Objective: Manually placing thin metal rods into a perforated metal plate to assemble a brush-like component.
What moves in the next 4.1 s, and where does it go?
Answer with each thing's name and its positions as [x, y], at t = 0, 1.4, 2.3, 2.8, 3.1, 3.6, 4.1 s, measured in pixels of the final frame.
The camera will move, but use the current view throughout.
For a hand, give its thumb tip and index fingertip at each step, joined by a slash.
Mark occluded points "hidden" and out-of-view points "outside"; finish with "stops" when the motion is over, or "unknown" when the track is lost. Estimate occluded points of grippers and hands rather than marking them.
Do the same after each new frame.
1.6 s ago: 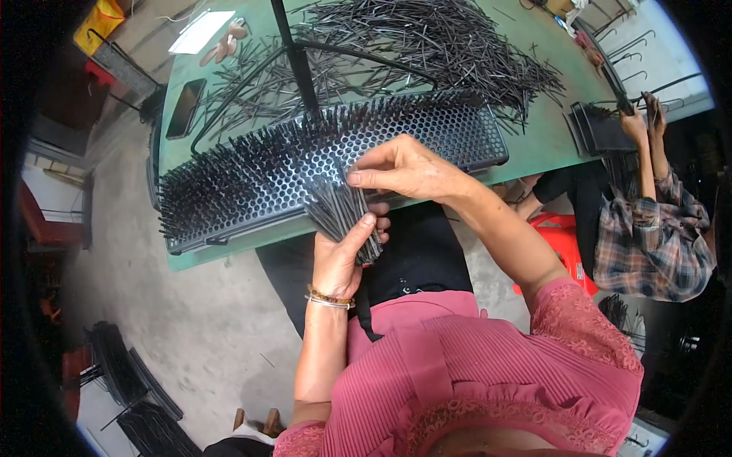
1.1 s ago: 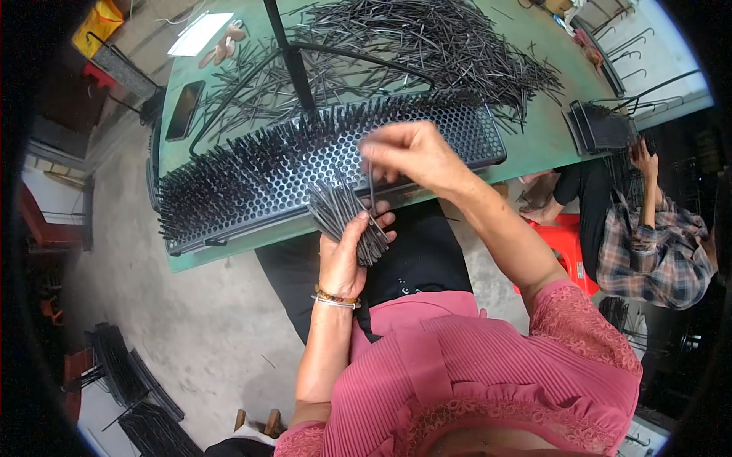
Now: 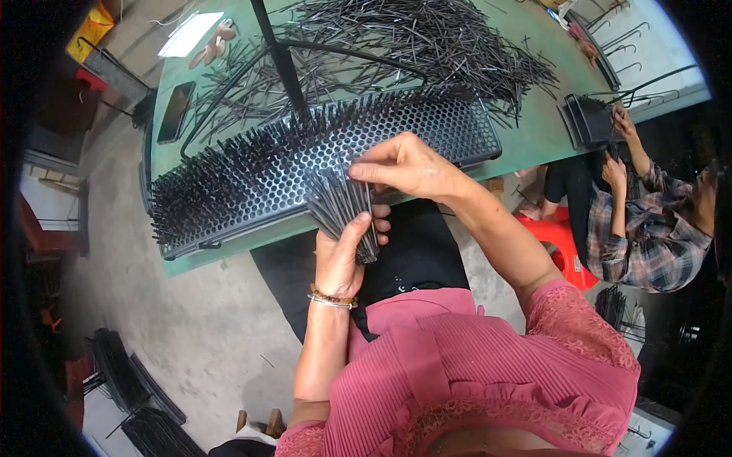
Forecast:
thin dark metal rod: hidden [365, 192] [361, 109] [349, 116] [351, 120] [339, 112] [347, 110]
right hand: [354, 172]/[357, 177] [364, 187]/[373, 186] [373, 98]/[374, 85] [361, 114]/[359, 99] [366, 118]/[366, 105] [353, 122]/[346, 103] [358, 118]/[350, 93]

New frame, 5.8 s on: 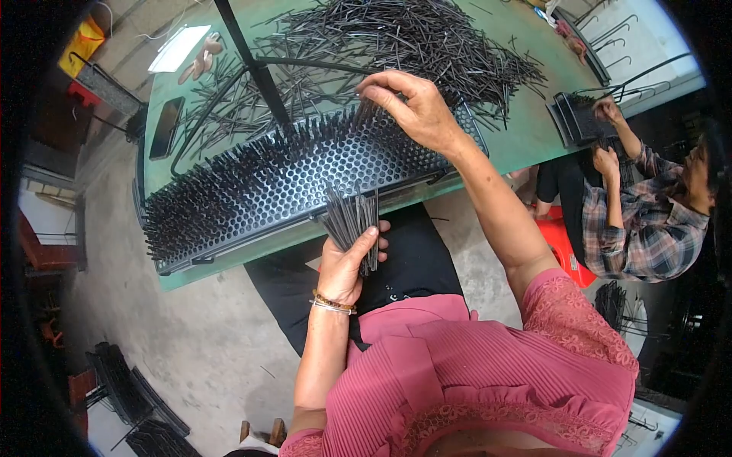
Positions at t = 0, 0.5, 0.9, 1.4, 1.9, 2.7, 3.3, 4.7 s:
bundle of thin dark metal rods: [353, 224] [353, 223] [354, 221] [355, 219] [357, 221] [356, 220] [359, 214] [362, 210]
thin dark metal rod: [360, 107] [351, 117] [345, 118] [354, 112] hidden hidden hidden hidden
right hand: [371, 91]/[364, 86] [364, 113]/[358, 102] [358, 119]/[348, 104] [368, 112]/[357, 94] [344, 131]/[336, 114] [354, 124]/[348, 111] [376, 193]/[373, 187] [385, 136]/[383, 131]

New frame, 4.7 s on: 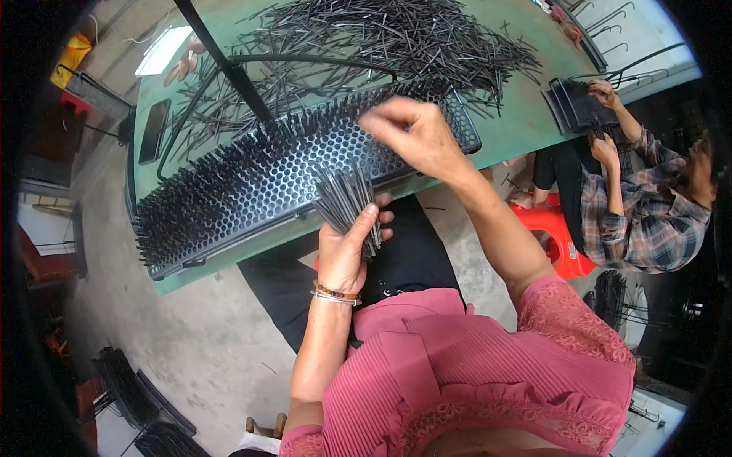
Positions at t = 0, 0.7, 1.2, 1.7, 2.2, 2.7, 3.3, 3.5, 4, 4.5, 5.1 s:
bundle of thin dark metal rods: [349, 206] [361, 201] [363, 200] [365, 202] [364, 202] [365, 202] [365, 204] [364, 203] [367, 204] stops
thin dark metal rod: hidden [381, 179] [405, 97] [377, 89] [358, 98] hidden hidden hidden hidden hidden hidden
left hand: [373, 207]/[376, 197] [385, 202]/[386, 189] [381, 197]/[384, 192] [381, 203]/[383, 196] [378, 203]/[383, 196] [384, 204]/[388, 199] [385, 204]/[387, 197] [386, 205]/[389, 198] [389, 207]/[394, 201] stops
right hand: [370, 129]/[368, 123] [377, 162]/[372, 163] [419, 71]/[412, 64] [385, 79]/[379, 70] [367, 105]/[364, 89] [371, 103]/[373, 90] [368, 102]/[372, 93] [368, 96]/[373, 88] [369, 99]/[372, 89] [370, 101]/[375, 92] [401, 80]/[404, 73]

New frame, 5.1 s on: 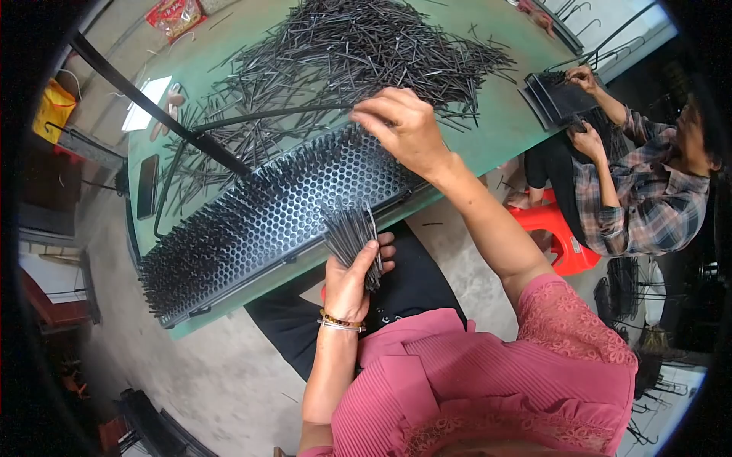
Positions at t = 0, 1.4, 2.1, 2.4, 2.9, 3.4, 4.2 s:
bundle of thin dark metal rods: [353, 239] [356, 238] [356, 245] [355, 244] [354, 244] [353, 238] [363, 227]
thin dark metal rod: hidden [365, 133] [343, 137] [341, 144] hidden hidden hidden
right hand: [362, 116]/[363, 108] [372, 120]/[371, 110] [349, 129]/[351, 115] [348, 137]/[348, 123] [348, 146]/[340, 132] [357, 207]/[357, 207] [370, 103]/[371, 97]

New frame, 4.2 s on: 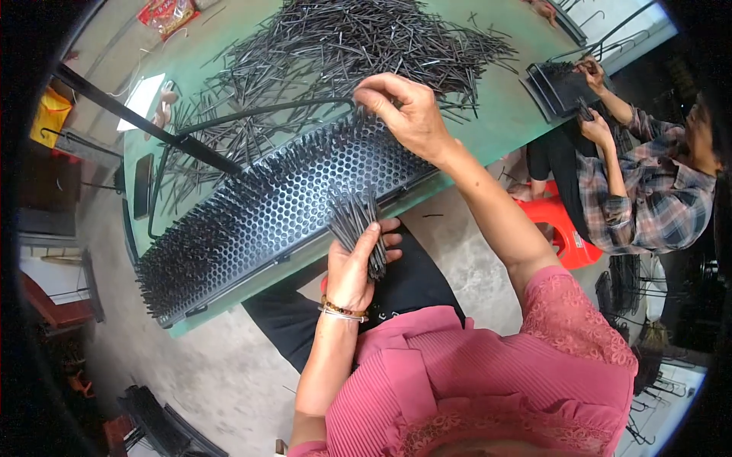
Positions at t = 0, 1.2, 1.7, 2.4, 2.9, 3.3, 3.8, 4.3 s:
bundle of thin dark metal rods: [356, 225] [356, 228] [358, 224] [365, 221] [359, 219] [369, 219] stops
thin dark metal rod: [358, 114] [350, 128] hidden hidden hidden hidden hidden hidden
thin dark metal rod: hidden hidden [376, 191] [356, 118] hidden hidden hidden hidden
thin dark metal rod: hidden hidden hidden hidden hidden [391, 132] [382, 103] [373, 114]
left hand: [373, 225]/[380, 217] [375, 226]/[383, 217] [376, 223]/[381, 209] [379, 217]/[387, 211] [375, 213]/[381, 203] [382, 212]/[389, 207] stops
right hand: [361, 97]/[362, 89] [361, 126]/[356, 114] [373, 165]/[367, 170] [367, 115]/[363, 100] [377, 199]/[378, 198] [404, 107]/[396, 99] [392, 87]/[383, 80] [380, 115]/[375, 96]

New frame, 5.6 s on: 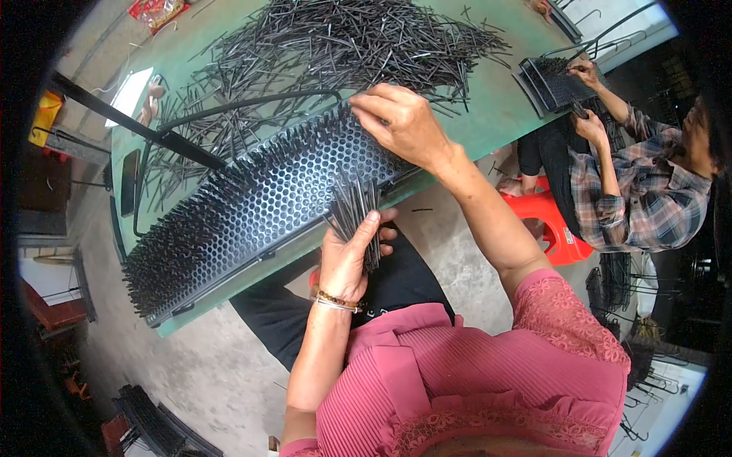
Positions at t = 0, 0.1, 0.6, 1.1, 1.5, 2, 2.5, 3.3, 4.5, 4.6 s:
bundle of thin dark metal rods: [357, 214] [357, 214] [365, 214] [366, 209] [366, 212] [365, 214] [366, 212] [371, 207] [375, 214] [374, 214]
thin dark metal rod: hidden hidden [362, 193] [392, 112] [387, 85] [370, 99] [367, 101] hidden hidden hidden
thin dark metal rod: hidden hidden hidden hidden hidden hidden hidden [367, 190] [397, 88] [399, 87]
left hand: [375, 214]/[379, 209] [375, 214]/[379, 209] [384, 216]/[388, 207] [380, 207]/[387, 203] [381, 209]/[388, 204] [380, 212]/[387, 206] [377, 210]/[387, 205] [387, 211]/[396, 204] [394, 214]/[401, 211] [392, 215]/[399, 212]
right hand: [360, 111]/[358, 100] [359, 115]/[355, 103] [363, 170]/[361, 175] [406, 79]/[403, 83] [397, 71]/[401, 71] [380, 93]/[382, 87] [378, 94]/[382, 87] [367, 178]/[365, 179] [394, 88]/[396, 78] [396, 87]/[398, 74]

